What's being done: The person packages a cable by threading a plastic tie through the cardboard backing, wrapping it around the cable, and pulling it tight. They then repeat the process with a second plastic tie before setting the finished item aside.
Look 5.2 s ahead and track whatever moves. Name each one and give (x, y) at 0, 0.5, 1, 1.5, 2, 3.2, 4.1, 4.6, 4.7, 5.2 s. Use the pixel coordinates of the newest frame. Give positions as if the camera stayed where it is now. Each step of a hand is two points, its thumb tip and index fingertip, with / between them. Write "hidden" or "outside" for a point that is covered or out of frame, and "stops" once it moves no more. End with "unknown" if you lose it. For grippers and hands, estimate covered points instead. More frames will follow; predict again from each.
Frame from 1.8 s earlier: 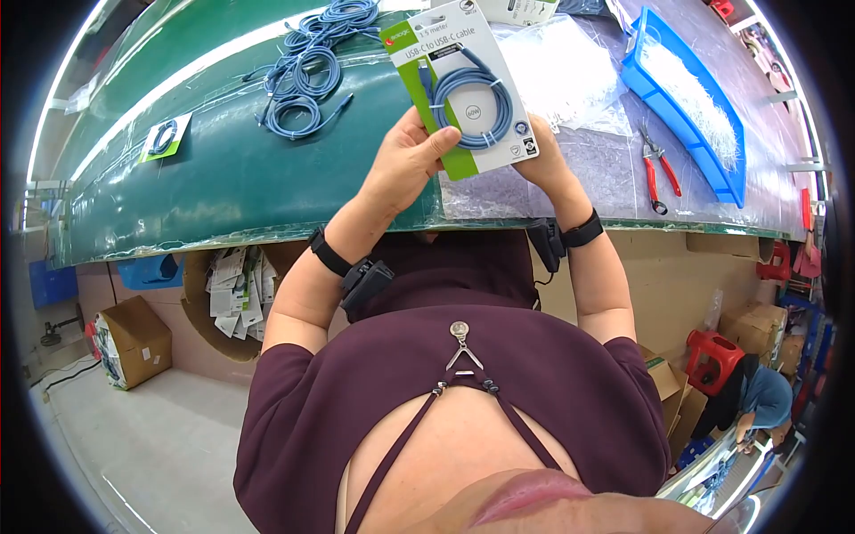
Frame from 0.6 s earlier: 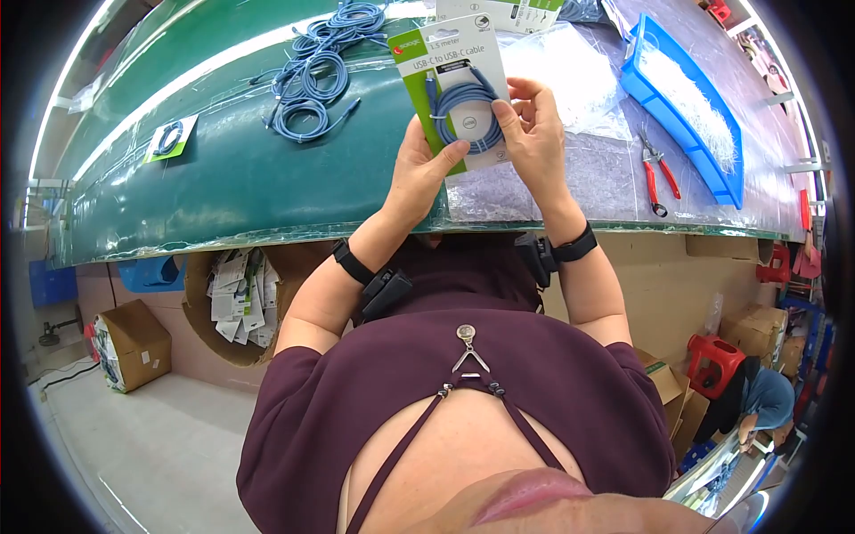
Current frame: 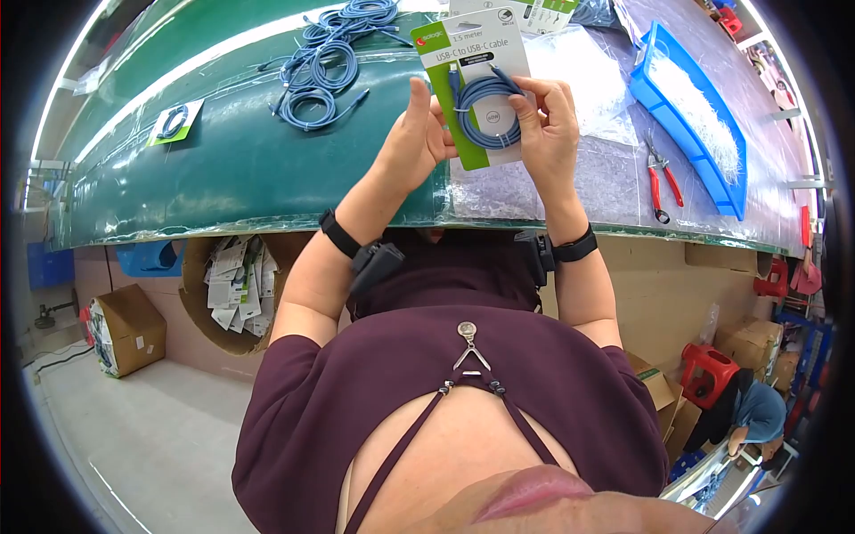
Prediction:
green and white card with blue cable tied on: (476, 91) (470, 96) (463, 108) (451, 84) (449, 85) (459, 111) (459, 118) (465, 117) (457, 116) (459, 100)
left hand: (423, 81)/(473, 91) (432, 71)/(468, 78) (442, 86)/(469, 84) (409, 70)/(418, 57) (413, 77)/(433, 65) (427, 105)/(448, 92) (419, 96)/(448, 91) (435, 103)/(442, 89) (415, 87)/(432, 79) (456, 132)/(458, 107)
right hand: (512, 94)/(516, 81) (503, 107)/(507, 94) (498, 105)/(505, 90) (475, 138)/(522, 94) (473, 142)/(516, 87) (496, 152)/(515, 96) (511, 142)/(532, 99) (521, 124)/(513, 99) (520, 126)/(507, 97) (511, 117)/(509, 88)

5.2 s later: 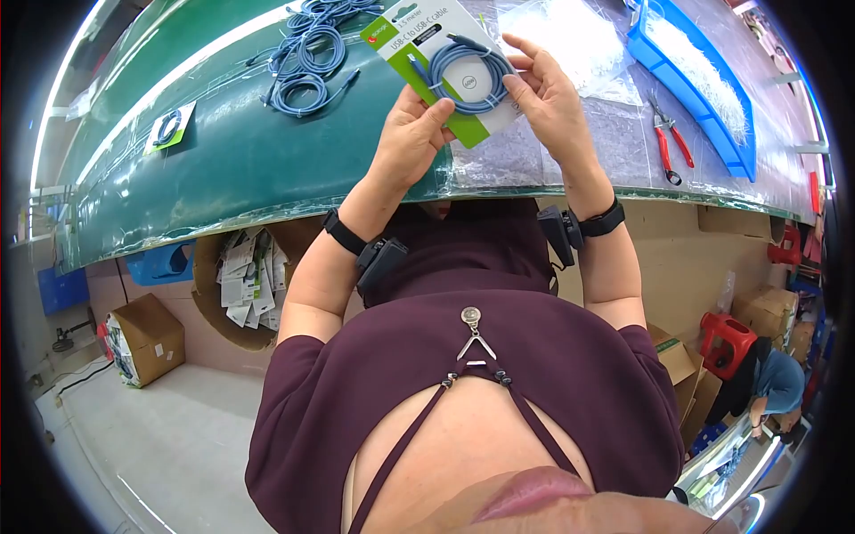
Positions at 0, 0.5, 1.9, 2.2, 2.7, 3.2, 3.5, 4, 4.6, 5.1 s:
green and white card with blue cable tied on: (449, 67) (450, 69) (445, 72) (442, 68) (442, 51) (456, 59) (451, 73) (458, 108) (466, 104) (473, 156)
left hand: (449, 99)/(449, 74) (457, 100)/(446, 69) (466, 109)/(454, 74) (449, 101)/(437, 70) (460, 90)/(442, 66) (418, 92)/(408, 79) (448, 121)/(461, 106) (458, 164)/(467, 162) (466, 141)/(481, 133) (466, 198)/(475, 190)
right hand: (505, 79)/(500, 50) (513, 99)/(512, 89) (477, 65)/(462, 49) (489, 38)/(487, 14) (490, 53)/(475, 41) (498, 61)/(495, 41) (491, 69)/(487, 51) (486, 105)/(480, 79) (513, 139)/(508, 101) (509, 187)/(511, 174)

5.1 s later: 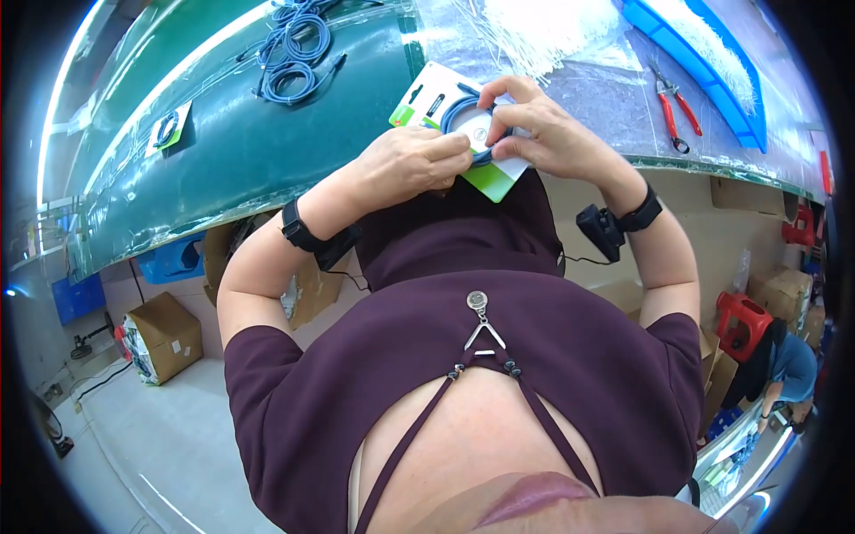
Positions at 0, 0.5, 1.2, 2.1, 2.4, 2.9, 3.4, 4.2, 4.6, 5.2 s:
green and white card with blue cable tied on: (458, 125) (451, 90) (460, 102) (458, 70) (452, 74) (464, 78) (462, 75) (467, 75) (466, 75) (458, 91)
left hand: (455, 170)/(462, 161) (444, 118)/(451, 94) (470, 120)/(466, 99) (474, 121)/(449, 81) (460, 117)/(457, 95) (458, 117)/(458, 97) (447, 118)/(447, 97) (445, 120)/(425, 83) (474, 129)/(475, 107) (462, 143)/(468, 130)
right hand: (499, 155)/(500, 142) (486, 139)/(489, 114) (482, 81)/(470, 72) (495, 82)/(495, 70) (495, 82)/(493, 71) (496, 90)/(496, 84) (512, 86)/(499, 69) (492, 91)/(485, 77) (480, 97)/(482, 77) (474, 107)/(478, 77)

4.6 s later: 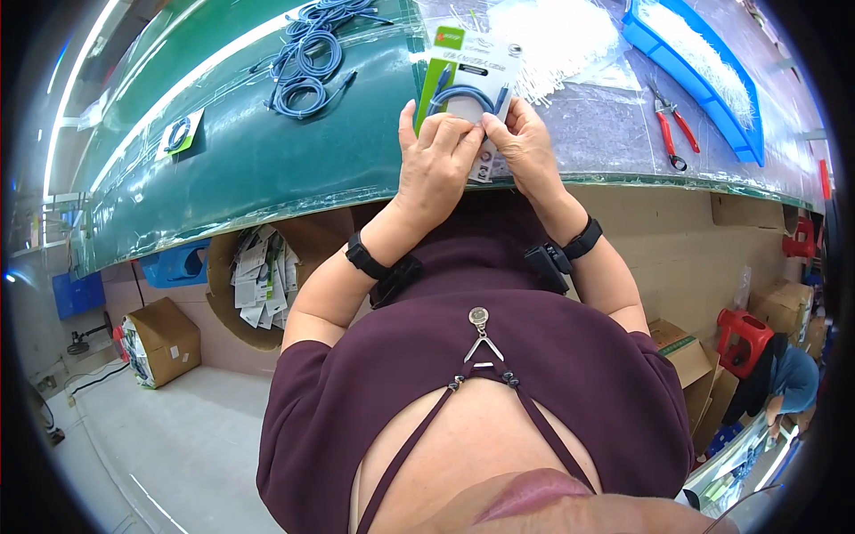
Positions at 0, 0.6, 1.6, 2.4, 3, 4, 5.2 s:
green and white card with blue cable tied on: (470, 96) (462, 111) (460, 120) (454, 156) (466, 147) (487, 100) (486, 156)
left hand: (477, 148)/(478, 127) (466, 161)/(471, 148) (461, 125)/(450, 86) (453, 164)/(463, 152) (455, 149)/(475, 135) (452, 119)/(461, 99) (462, 162)/(441, 101)
right hand: (484, 117)/(486, 98) (478, 127)/(482, 98) (488, 134)/(483, 120) (497, 166)/(489, 160) (498, 154)/(492, 145) (484, 155)/(487, 128) (479, 150)/(473, 139)

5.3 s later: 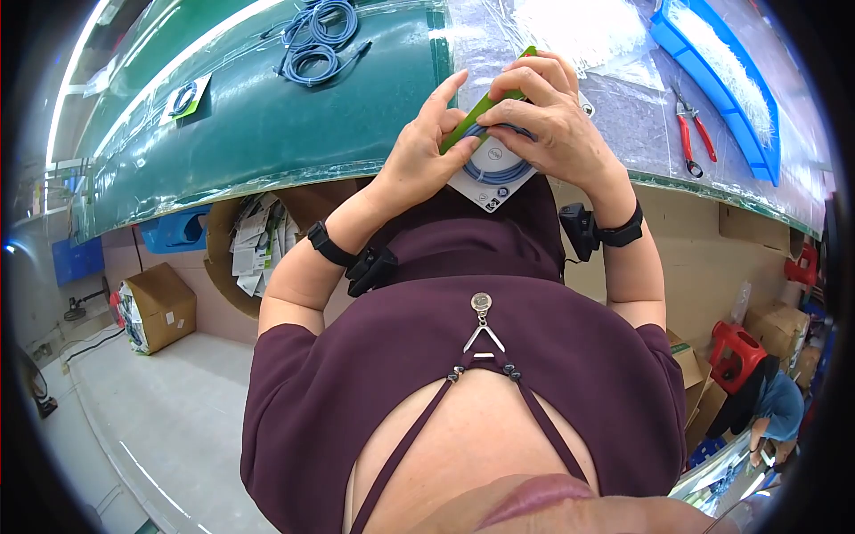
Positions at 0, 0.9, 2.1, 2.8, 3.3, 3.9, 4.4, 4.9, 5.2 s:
green and white card with blue cable tied on: (500, 139) (501, 138) (475, 62) (429, 45) (415, 43) (207, 243) (182, 88) (180, 99) (183, 97)
left hand: (476, 142)/(461, 78) (456, 137)/(463, 95) (436, 74)/(418, 42) (423, 79)/(435, 63) (405, 78)/(414, 56) (220, 246)/(217, 247) (188, 101)/(182, 95) (213, 61)/(193, 63) outside
right hand: (498, 131)/(494, 121) (507, 136)/(504, 107) (498, 91)/(505, 75) (499, 55)/(488, 46) (452, 83)/(443, 66) (458, 58)/(451, 59) (489, 77)/(478, 77) (500, 83)/(491, 82) (501, 84)/(492, 81)

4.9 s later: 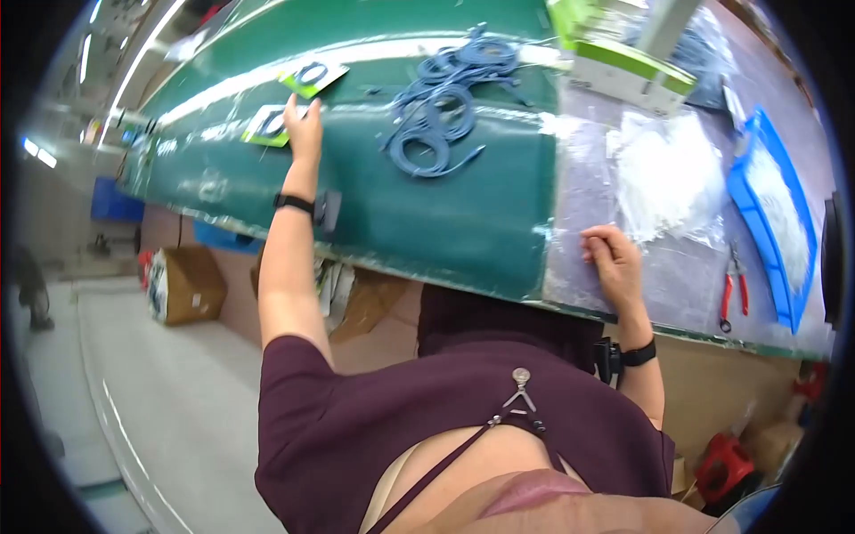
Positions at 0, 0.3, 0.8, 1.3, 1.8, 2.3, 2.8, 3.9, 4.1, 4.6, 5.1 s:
green and white backing card: (631, 77) (631, 77) (622, 73) (527, 205) (580, 175) (602, 169) (563, 199) (548, 216) (547, 216) (557, 209) (540, 209)
coiled blue cable: (421, 151) (421, 151) (421, 151) (421, 151) (422, 152) (496, 213) (571, 204) (570, 230) (578, 238) (691, 171) (553, 217)
left hand: (316, 100)/(293, 93) (511, 76)/(501, 66) (558, 56)/(542, 49) (460, 182)/(460, 172) (399, 158)/(385, 168) (486, 206)/(482, 200) (555, 204)/(547, 193) (551, 250)/(551, 218) (555, 252)/(556, 221) (537, 226)/(556, 226) (536, 231)/(544, 222)
right hand: (592, 239)/(586, 236) (593, 241)/(587, 236) (592, 245)/(586, 240) (568, 239)/(565, 225) (618, 229)/(610, 218) (629, 221)/(622, 204) (603, 222)/(596, 207) (624, 256)/(676, 201) (602, 244)/(649, 186) (707, 195)/(719, 182) (568, 269)/(559, 247)

